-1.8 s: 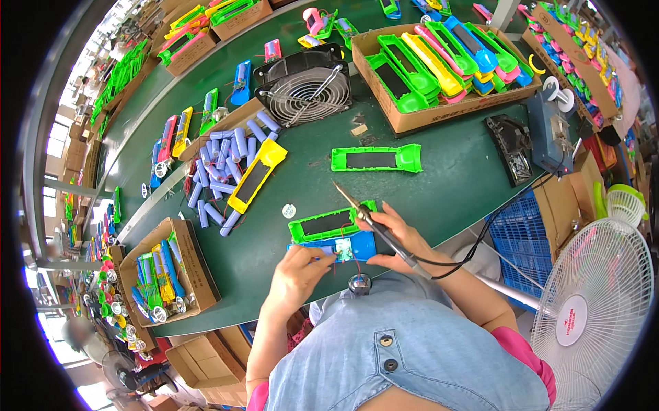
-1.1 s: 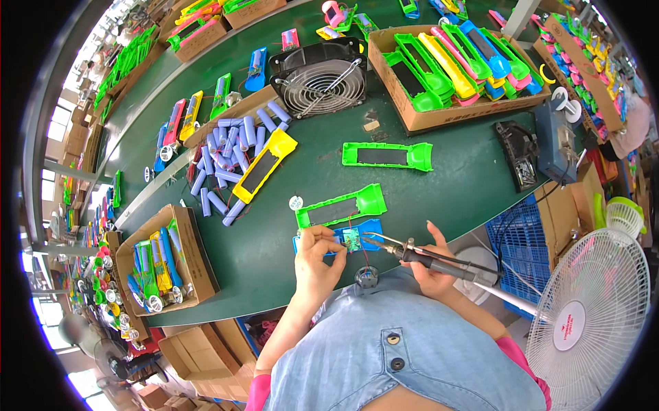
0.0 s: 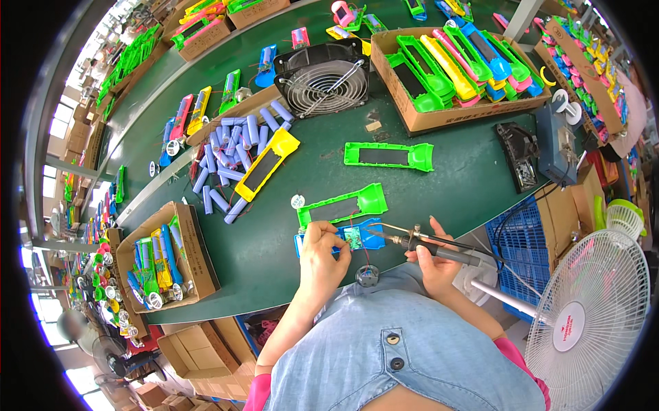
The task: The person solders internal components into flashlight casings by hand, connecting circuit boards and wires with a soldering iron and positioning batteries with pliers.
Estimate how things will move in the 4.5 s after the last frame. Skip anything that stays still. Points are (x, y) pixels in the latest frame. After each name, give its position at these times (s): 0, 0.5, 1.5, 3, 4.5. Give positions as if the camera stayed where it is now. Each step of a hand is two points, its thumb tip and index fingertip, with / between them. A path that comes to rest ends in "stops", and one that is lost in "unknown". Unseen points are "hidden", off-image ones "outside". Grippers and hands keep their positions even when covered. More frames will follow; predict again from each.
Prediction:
soldering iron: (432, 250) (428, 254) (425, 259) (422, 184) (422, 200)
blue casing with battery and circuit board: (348, 237) (339, 239) (339, 239) (342, 241) (321, 16)
green cover with solar panel: (343, 207) (343, 207) (343, 207) (331, 222) (299, 14)
green cover with solar panel: (388, 156) (388, 156) (388, 156) (388, 156) (389, 176)
left hand: (344, 248)/(339, 247) (306, 272)/(319, 262) (343, 260)/(350, 249) (299, 249)/(292, 237) (320, 42)/(319, 21)
right hand: (416, 250)/(422, 236) (413, 255)/(419, 243) (408, 259)/(414, 250) (421, 189)/(418, 166) (421, 214)/(421, 193)

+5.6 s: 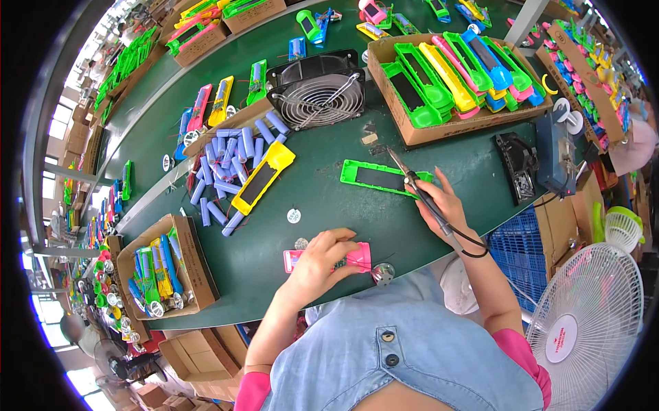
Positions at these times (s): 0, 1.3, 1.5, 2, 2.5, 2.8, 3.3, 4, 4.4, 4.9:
soldering iron: (425, 199) (394, 235) (393, 235) (411, 243) (415, 248) (415, 246) (396, 245) (414, 233) (413, 238) (394, 260)
green cover with solar panel: (384, 179) (347, 243) (347, 243) (354, 245) (356, 244) (356, 245) (338, 241) (335, 239) stops
pink casing with battery and circuit board: (332, 259) (330, 272) stops
left hand: (357, 272)/(356, 246) (318, 239)/(319, 241) (319, 240)/(320, 241) (318, 243)/(320, 242) (316, 242)/(317, 244) (344, 277)/(358, 270) (352, 258)/(353, 255) (342, 245)/(344, 244) stops
right hand: (418, 202)/(417, 183) (381, 236)/(380, 230) (379, 236)/(378, 231) (406, 247)/(407, 235) (395, 263)/(407, 233) (395, 263)/(407, 233) (380, 261)/(386, 229) (401, 239)/(401, 230) (397, 243)/(397, 235) (376, 275)/(386, 244)

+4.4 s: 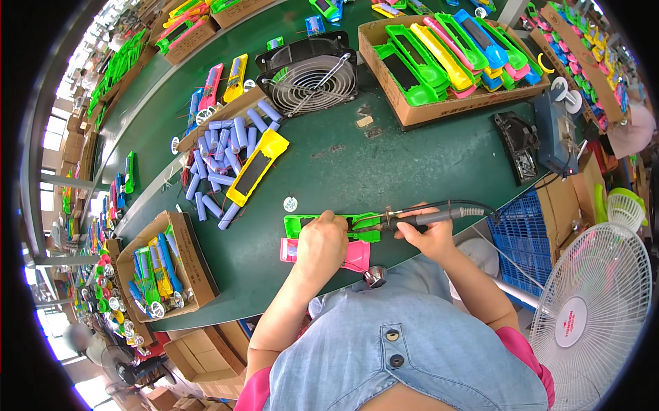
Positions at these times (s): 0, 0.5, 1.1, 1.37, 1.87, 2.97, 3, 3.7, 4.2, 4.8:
soldering iron: (414, 220) (396, 243) (366, 244) (385, 220) (422, 258) (424, 248) (424, 248) (427, 253) stops
green cover with solar panel: (335, 225) (332, 225) (333, 224) (336, 210) (337, 202) stops
pink casing with battery and circuit board: (327, 253) (327, 253) (335, 255) (343, 236) stops
left hand: (341, 231)/(343, 230) (340, 231)/(343, 230) (336, 237)/(336, 234) (333, 258)/(343, 248) (353, 245)/(352, 242) (345, 245)/(342, 246) (345, 245)/(342, 246) (331, 260)/(331, 250) (321, 257)/(321, 254) (345, 252)/(351, 242)
right hand: (398, 225)/(397, 218) (378, 259)/(387, 227) (356, 273)/(361, 227) (373, 250)/(374, 198) (399, 258)/(406, 245) (410, 250)/(415, 238) (411, 250)/(416, 238) (412, 253)/(420, 241) (410, 256)/(416, 244) (408, 257)/(415, 245)

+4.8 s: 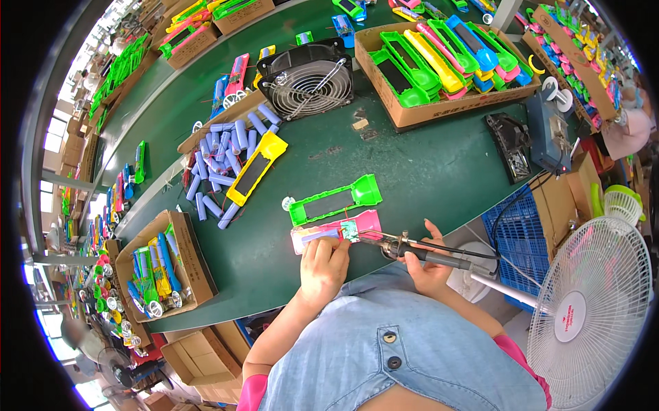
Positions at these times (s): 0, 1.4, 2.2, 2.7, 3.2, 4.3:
soldering iron: (418, 253) (460, 223) (471, 208) (470, 206) (523, 80) (403, 171)
green cover with solar panel: (335, 201) (334, 203) (287, 9) (318, 18) stops
pink casing with battery and circuit board: (336, 232) (336, 232) (298, 14) (329, 18) stops
green casing with battery and circuit board: (305, 39) (305, 39) (305, 39) (305, 39) (306, 39) (329, 253)
blue cover with solar panel: (472, 43) (472, 43) (472, 43) (472, 43) (472, 43) (312, 171)
left hand: (343, 251)/(348, 241) (289, 215)/(293, 197) (281, 32)/(257, 30) (317, 45)/(331, 38) (261, 52)/(281, 8) (338, 270)/(328, 236)
right hand: (404, 255)/(411, 243) (450, 223)/(456, 213) (463, 201)/(469, 195) (461, 201)/(469, 195) (492, 82)/(518, 52) (383, 197)/(392, 160)

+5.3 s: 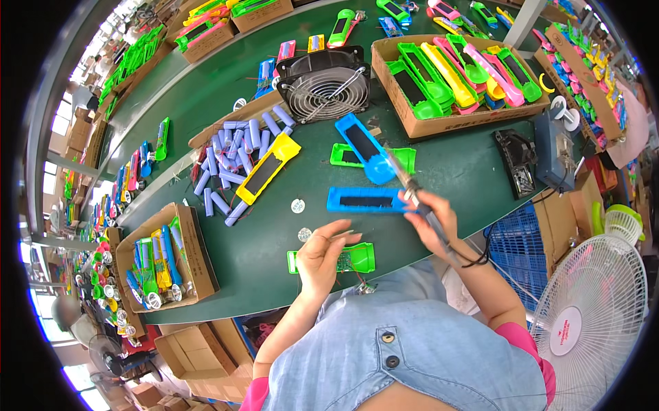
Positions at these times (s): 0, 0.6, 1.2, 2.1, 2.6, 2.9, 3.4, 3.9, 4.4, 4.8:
soldering iron: (426, 214) (408, 256) (397, 226) (426, 252) (420, 236) (421, 238) (412, 237) (430, 227) (426, 230) (404, 256)
blue cover with solar panel: (371, 200) (358, 231) (345, 232) (356, 232) (358, 233) (360, 233) (350, 232) stops
left hand: (343, 241)/(343, 226) (327, 254)/(331, 244) (322, 236)/(324, 234) unknown
right hand: (404, 214)/(414, 193) (398, 255)/(394, 241) (383, 229)/(384, 224) (403, 260)/(409, 242) (397, 252)/(410, 223) (397, 252)/(410, 222) (391, 251)/(401, 222) (421, 230)/(422, 221) (412, 233)/(412, 225) (384, 270)/(388, 238)

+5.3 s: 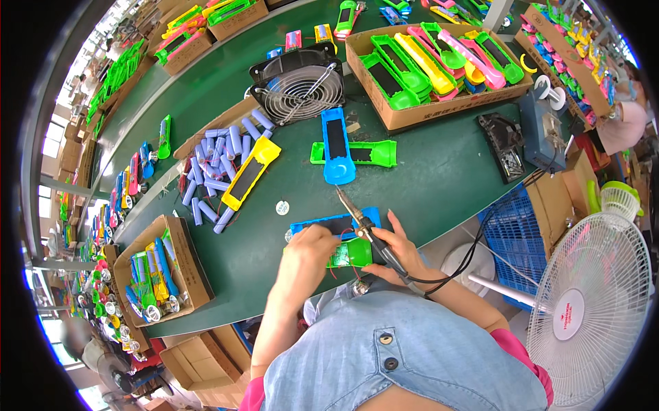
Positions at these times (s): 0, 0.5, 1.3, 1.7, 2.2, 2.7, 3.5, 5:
soldering iron: (380, 248) (397, 244) (410, 249) (417, 249) (418, 254) (416, 252) (415, 255) (470, 204)
green casing with battery and circuit board: (338, 254) (334, 240) (334, 240) (334, 240) (331, 241) (331, 241) (331, 241) (345, 224)
blue cover with solar panel: (335, 225) (335, 225) (335, 225) (335, 225) (335, 225) (335, 225) (335, 225) (315, 206)
blue cover with solar panel: (337, 146) (337, 146) (337, 146) (337, 146) (337, 146) (337, 146) (337, 146) (411, 189)
left hand: (332, 249)/(338, 243) (344, 250)/(344, 247) (337, 252)/(334, 251) (336, 251)/(333, 250) (337, 260)/(332, 255) (314, 266)/(315, 258) (337, 265)/(345, 253) (312, 250)/(288, 237)
right hand: (366, 270)/(367, 231) (381, 261)/(384, 236) (396, 253)/(402, 239) (404, 251)/(409, 237) (402, 254)/(407, 242) (400, 255)/(405, 244) (398, 259)/(403, 249) (455, 189)/(460, 174)

